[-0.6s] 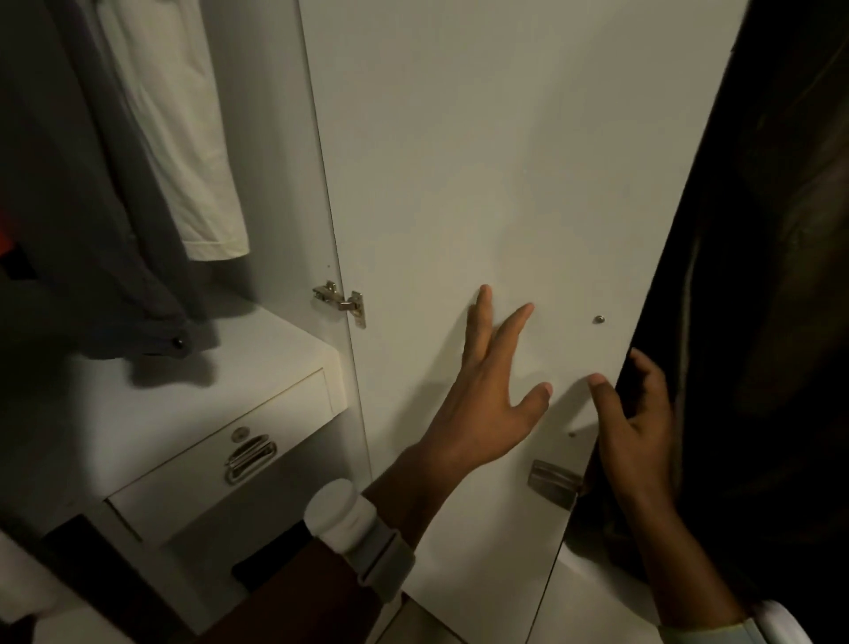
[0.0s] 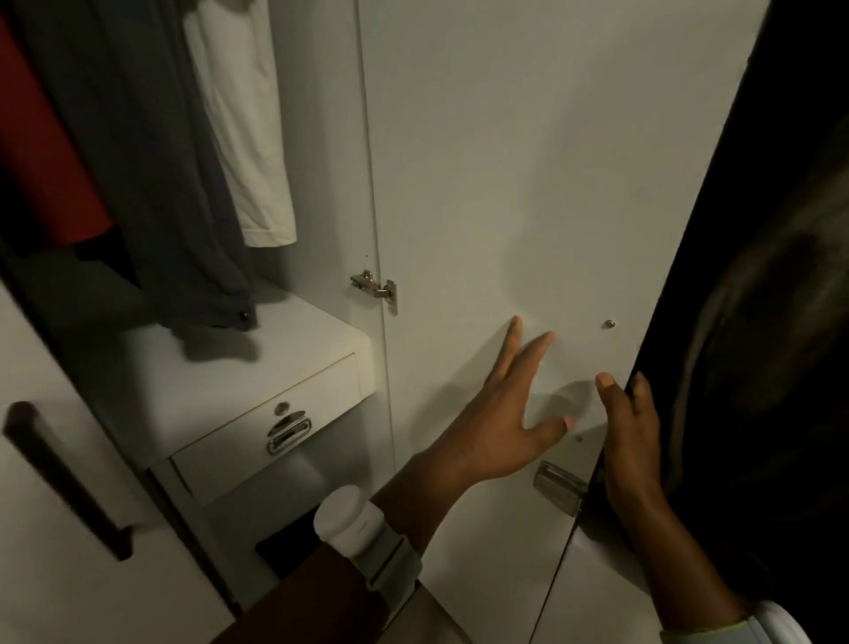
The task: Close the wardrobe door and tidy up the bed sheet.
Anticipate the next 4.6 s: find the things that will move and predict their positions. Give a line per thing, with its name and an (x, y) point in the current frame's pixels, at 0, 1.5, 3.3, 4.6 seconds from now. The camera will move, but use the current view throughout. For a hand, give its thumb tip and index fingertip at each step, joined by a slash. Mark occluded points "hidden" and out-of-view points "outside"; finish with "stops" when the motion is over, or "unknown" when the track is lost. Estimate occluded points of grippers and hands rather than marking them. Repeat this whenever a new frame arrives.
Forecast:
white wardrobe door with black handle: (537, 272) (229, 277) hidden hidden
left hand: (570, 418)/(552, 332) (77, 455)/(75, 399) unknown
right hand: (604, 376)/(608, 351) (144, 474)/(192, 381) unknown

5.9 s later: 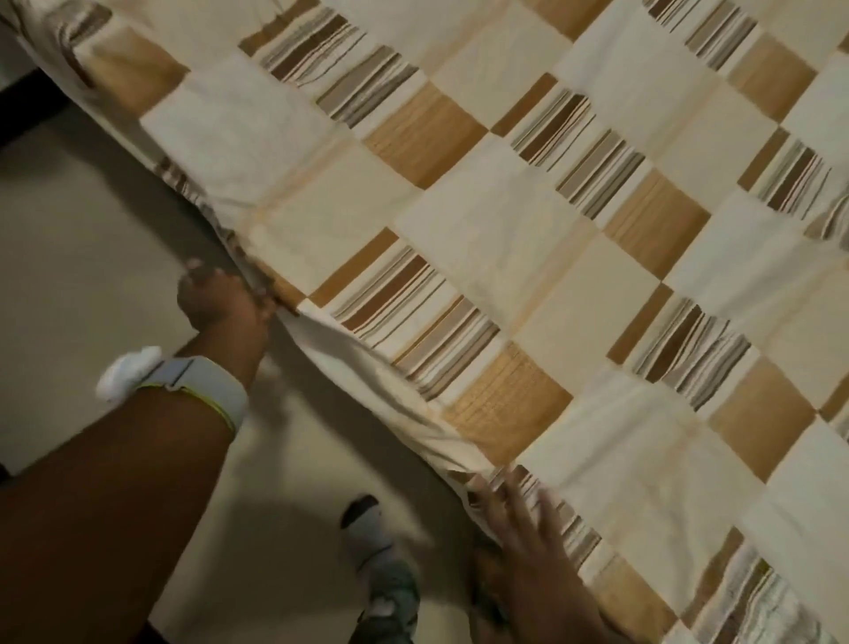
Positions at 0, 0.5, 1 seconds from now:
beige and brown checkered bed sheet: (531, 252) (603, 313) (773, 422)
left hand: (209, 265)/(231, 269) (530, 535)/(535, 533) (619, 632)/(606, 638)
right hand: (470, 584)/(460, 495) (578, 521)/(595, 456) (724, 609)/(731, 529)

